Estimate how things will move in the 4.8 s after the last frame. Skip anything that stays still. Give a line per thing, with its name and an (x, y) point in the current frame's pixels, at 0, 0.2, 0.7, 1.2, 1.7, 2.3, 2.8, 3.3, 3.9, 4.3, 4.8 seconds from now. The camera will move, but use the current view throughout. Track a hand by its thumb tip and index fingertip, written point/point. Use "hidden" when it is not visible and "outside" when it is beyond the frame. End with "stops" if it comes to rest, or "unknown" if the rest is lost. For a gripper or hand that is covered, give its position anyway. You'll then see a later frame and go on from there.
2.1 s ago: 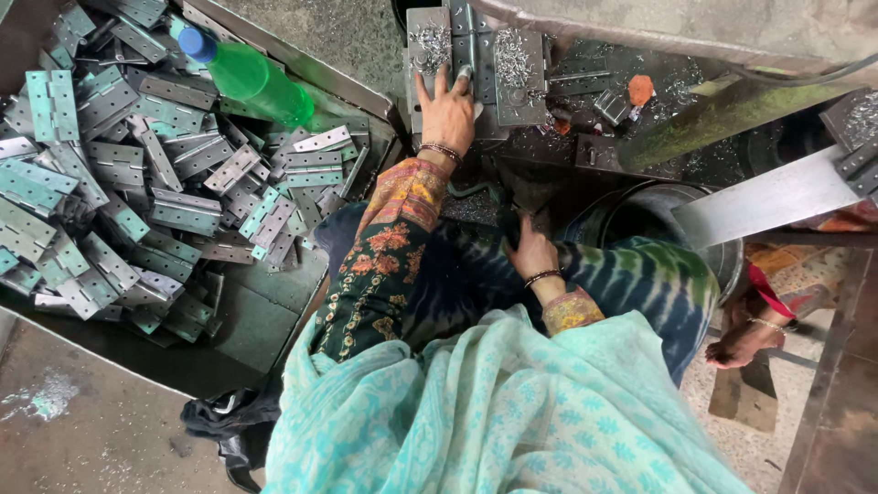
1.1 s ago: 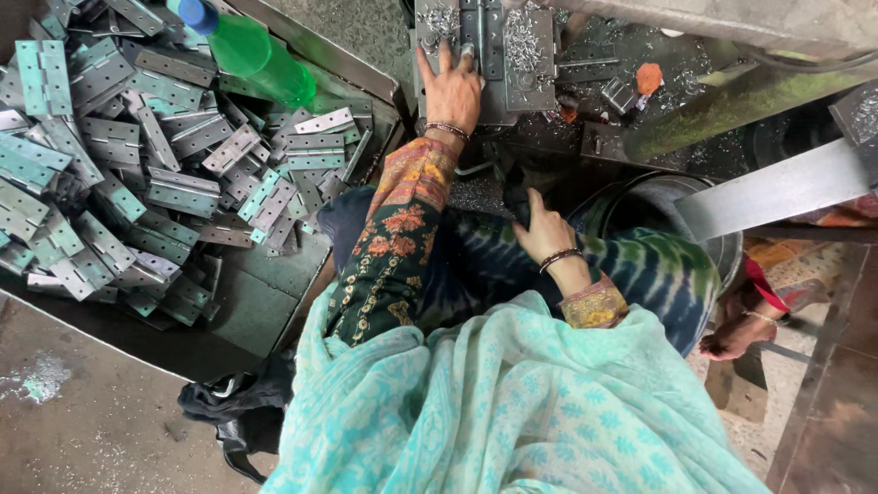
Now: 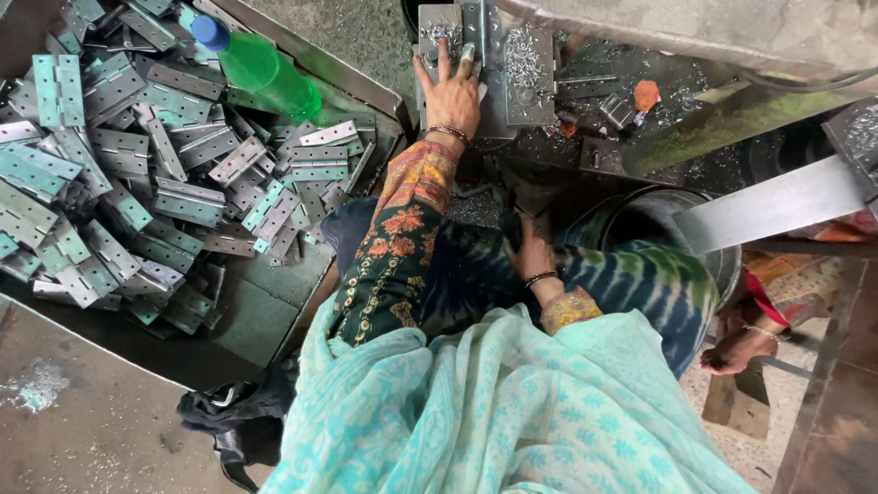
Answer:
steel butt hinge: (483, 37) (472, 42) (472, 111) (521, 115) (490, 120) (480, 90) (482, 74) (477, 60) (481, 42) (482, 29) (470, 42)
left hand: (469, 89)/(473, 68) (469, 98)/(462, 88) (470, 149)/(464, 138) (486, 119)/(489, 112) (481, 132)/(473, 116) (481, 123)/(472, 123) (483, 110)/(475, 105) (473, 101)/(469, 93) (476, 105)/(473, 98) (481, 94)/(473, 88) (394, 130)/(388, 109)
right hand: (504, 242)/(524, 209) (509, 240)/(526, 202) (507, 232)/(525, 194) (534, 144)/(544, 129) (509, 162)/(508, 140) (509, 249)/(529, 211) (517, 243)/(534, 203) (513, 243)/(531, 204) (517, 240)/(535, 200) (506, 244)/(526, 211) (507, 228)/(521, 188)

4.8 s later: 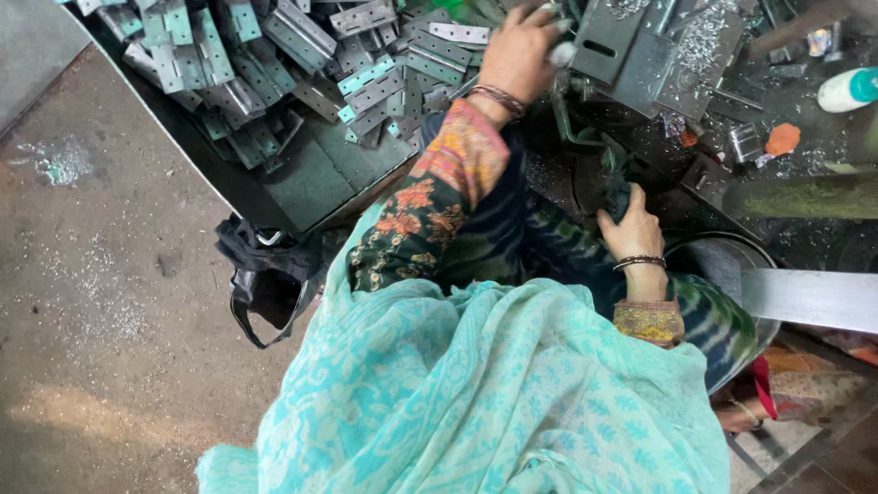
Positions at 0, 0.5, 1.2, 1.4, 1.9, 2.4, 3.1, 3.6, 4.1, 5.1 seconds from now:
steel butt hinge: (668, 14) (668, 14) (668, 14) (668, 14) (668, 14) (668, 14) (668, 14) outside outside outside
steel butt hinge: (366, 75) (369, 75) (372, 85) (368, 82) (429, 32) (650, 53) (647, 62) (656, 55) (665, 29) (664, 33)
left hand: (552, 59)/(557, 33) (395, 112)/(386, 89) (380, 105)/(353, 76) (381, 108)/(354, 81) (431, 45)/(408, 22) (619, 113)/(628, 93) (622, 91)/(610, 88) (629, 86)/(627, 76) (632, 71)/(630, 63) (623, 79)/(627, 71)
right hand: (601, 212)/(635, 181) (602, 214)/(635, 183) (600, 215)/(636, 184) (597, 215)/(633, 185) (598, 215)/(634, 186) (602, 218)/(640, 182) (603, 221)/(640, 189) (588, 227)/(625, 197) (592, 225)/(629, 197) (601, 220)/(636, 188)

